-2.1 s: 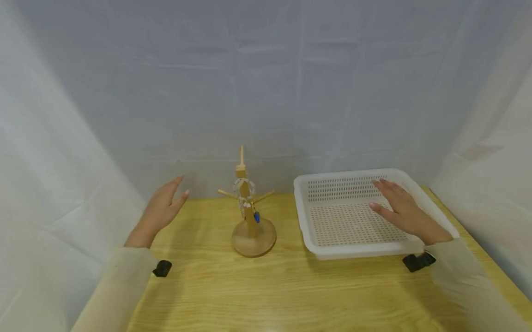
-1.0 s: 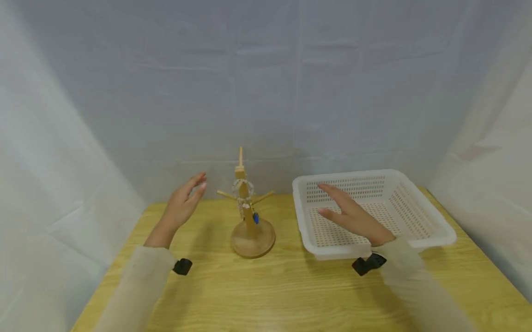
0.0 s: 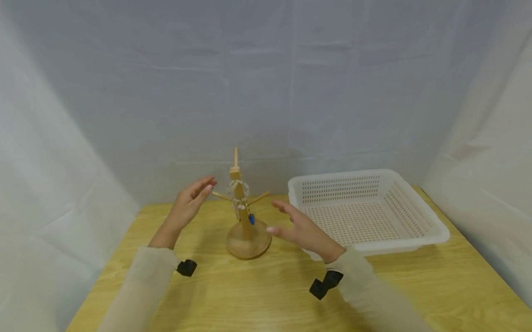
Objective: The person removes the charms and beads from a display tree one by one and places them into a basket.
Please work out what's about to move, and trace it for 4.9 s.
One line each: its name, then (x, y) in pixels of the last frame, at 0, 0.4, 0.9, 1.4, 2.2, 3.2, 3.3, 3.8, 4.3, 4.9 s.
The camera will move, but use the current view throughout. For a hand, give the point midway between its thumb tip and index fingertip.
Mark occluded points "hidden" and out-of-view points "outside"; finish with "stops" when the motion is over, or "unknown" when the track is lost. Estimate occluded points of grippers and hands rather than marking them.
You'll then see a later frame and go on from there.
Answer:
blue charm keychain: (252, 219) (252, 219) (252, 219) (252, 219) (252, 218) (252, 218) (252, 218) (255, 216) (257, 213) (261, 210)
left hand: (208, 180) (214, 183) (215, 186) (216, 190) stops
right hand: (262, 212) (255, 221) (252, 225) (248, 221) (244, 217) (244, 217) (245, 217) (246, 215) (250, 211) (253, 209)

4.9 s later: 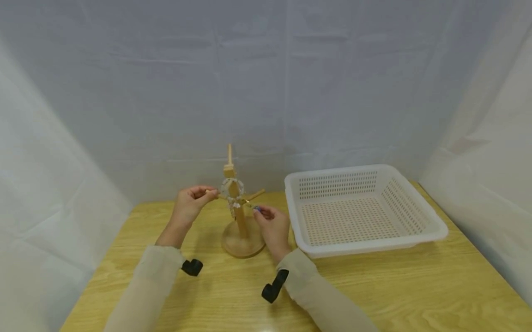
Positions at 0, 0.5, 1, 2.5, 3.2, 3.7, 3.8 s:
blue charm keychain: (257, 208) (259, 205) (265, 200) (276, 192) (296, 184) (312, 185) (315, 187)
right hand: (249, 207) (251, 204) (258, 199) (269, 192) (287, 185) (302, 185) (304, 187)

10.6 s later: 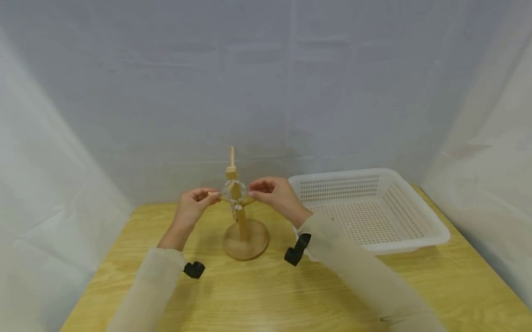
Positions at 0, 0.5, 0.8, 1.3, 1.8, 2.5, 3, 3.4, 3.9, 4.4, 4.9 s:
right hand: (243, 190) (239, 190) (236, 191) (236, 192) (238, 190) (237, 185) (234, 184) (233, 183) (233, 182) (232, 184) (235, 187)

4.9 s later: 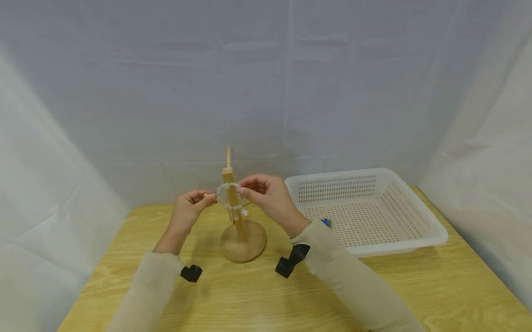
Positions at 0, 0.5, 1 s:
white bead bracelet: (229, 196) (236, 196) (254, 198)
right hand: (232, 188) (240, 189) (258, 191)

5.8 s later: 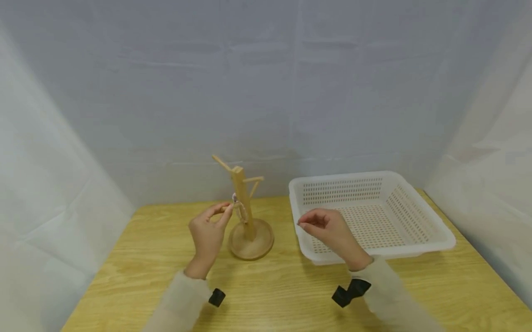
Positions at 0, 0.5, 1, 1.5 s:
left hand: (226, 203) (215, 196) (207, 166) (212, 157)
right hand: (291, 223) (277, 227) (268, 232) (263, 237)

